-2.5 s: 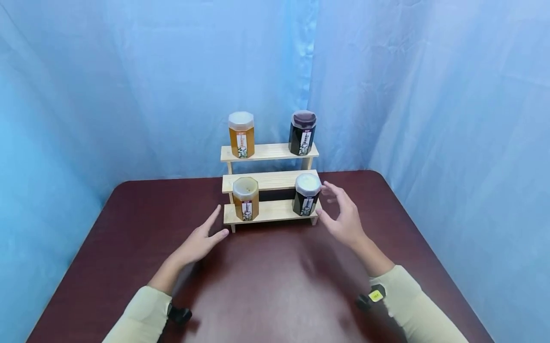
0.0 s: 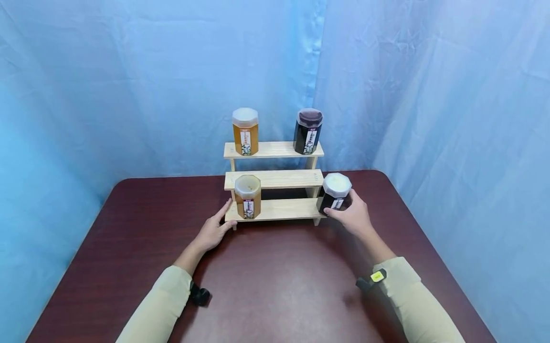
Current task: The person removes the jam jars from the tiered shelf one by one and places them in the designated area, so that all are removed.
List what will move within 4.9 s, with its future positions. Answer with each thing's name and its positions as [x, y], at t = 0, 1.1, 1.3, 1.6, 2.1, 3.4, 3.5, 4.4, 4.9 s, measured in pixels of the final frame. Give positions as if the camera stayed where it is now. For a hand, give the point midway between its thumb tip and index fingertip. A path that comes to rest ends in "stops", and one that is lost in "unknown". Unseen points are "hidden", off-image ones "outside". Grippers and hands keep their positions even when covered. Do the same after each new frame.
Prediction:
small dark jam jar with white lid: [333, 193] [343, 184] stops
right hand: [335, 198] [346, 187] [344, 187] [344, 187] [352, 183] [270, 204] [265, 203] [254, 199] [254, 199]

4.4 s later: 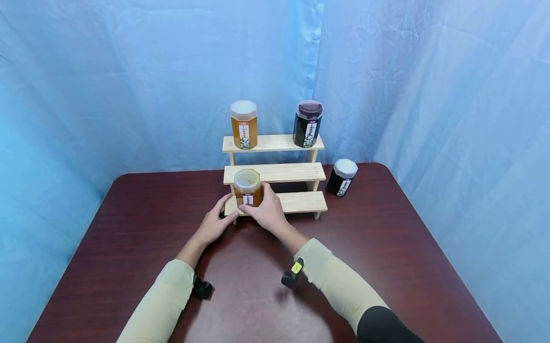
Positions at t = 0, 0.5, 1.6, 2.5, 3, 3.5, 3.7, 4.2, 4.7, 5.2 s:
small amber jam jar with yellowish lid: [247, 190] [248, 190] [295, 189] [361, 182] [374, 177] stops
right hand: [254, 194] [254, 194] [298, 194] [362, 185] [376, 181] [377, 177] stops

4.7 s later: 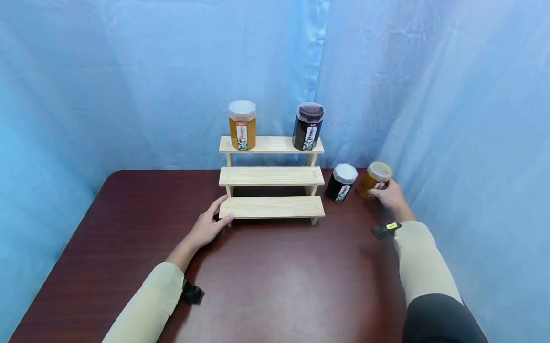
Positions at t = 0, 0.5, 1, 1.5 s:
right hand: [377, 184] [377, 181] [377, 147] [326, 125]

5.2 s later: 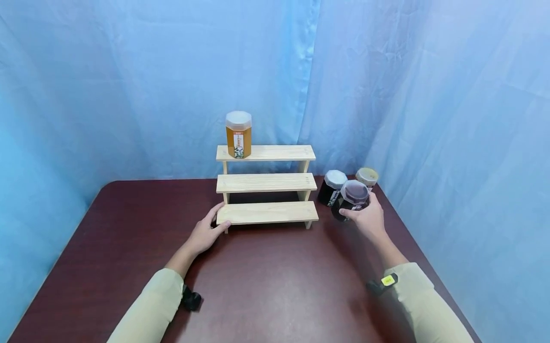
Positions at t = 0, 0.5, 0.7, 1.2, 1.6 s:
large dark jam jar with purple lid: [350, 201] [348, 216] [347, 217] stops
right hand: [354, 199] [352, 213] [351, 215] [351, 214] [358, 178]

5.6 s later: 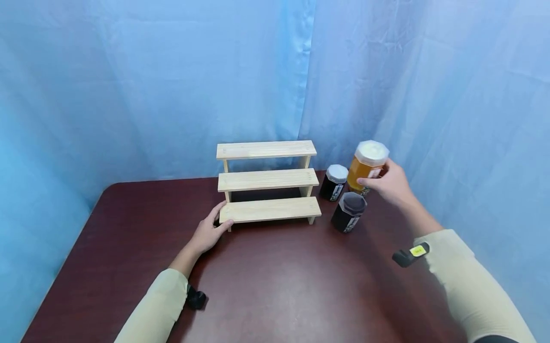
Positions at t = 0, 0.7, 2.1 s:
large amber jam jar with white lid: [366, 167] [395, 192] [382, 205]
right hand: [365, 169] [393, 194] [383, 206]

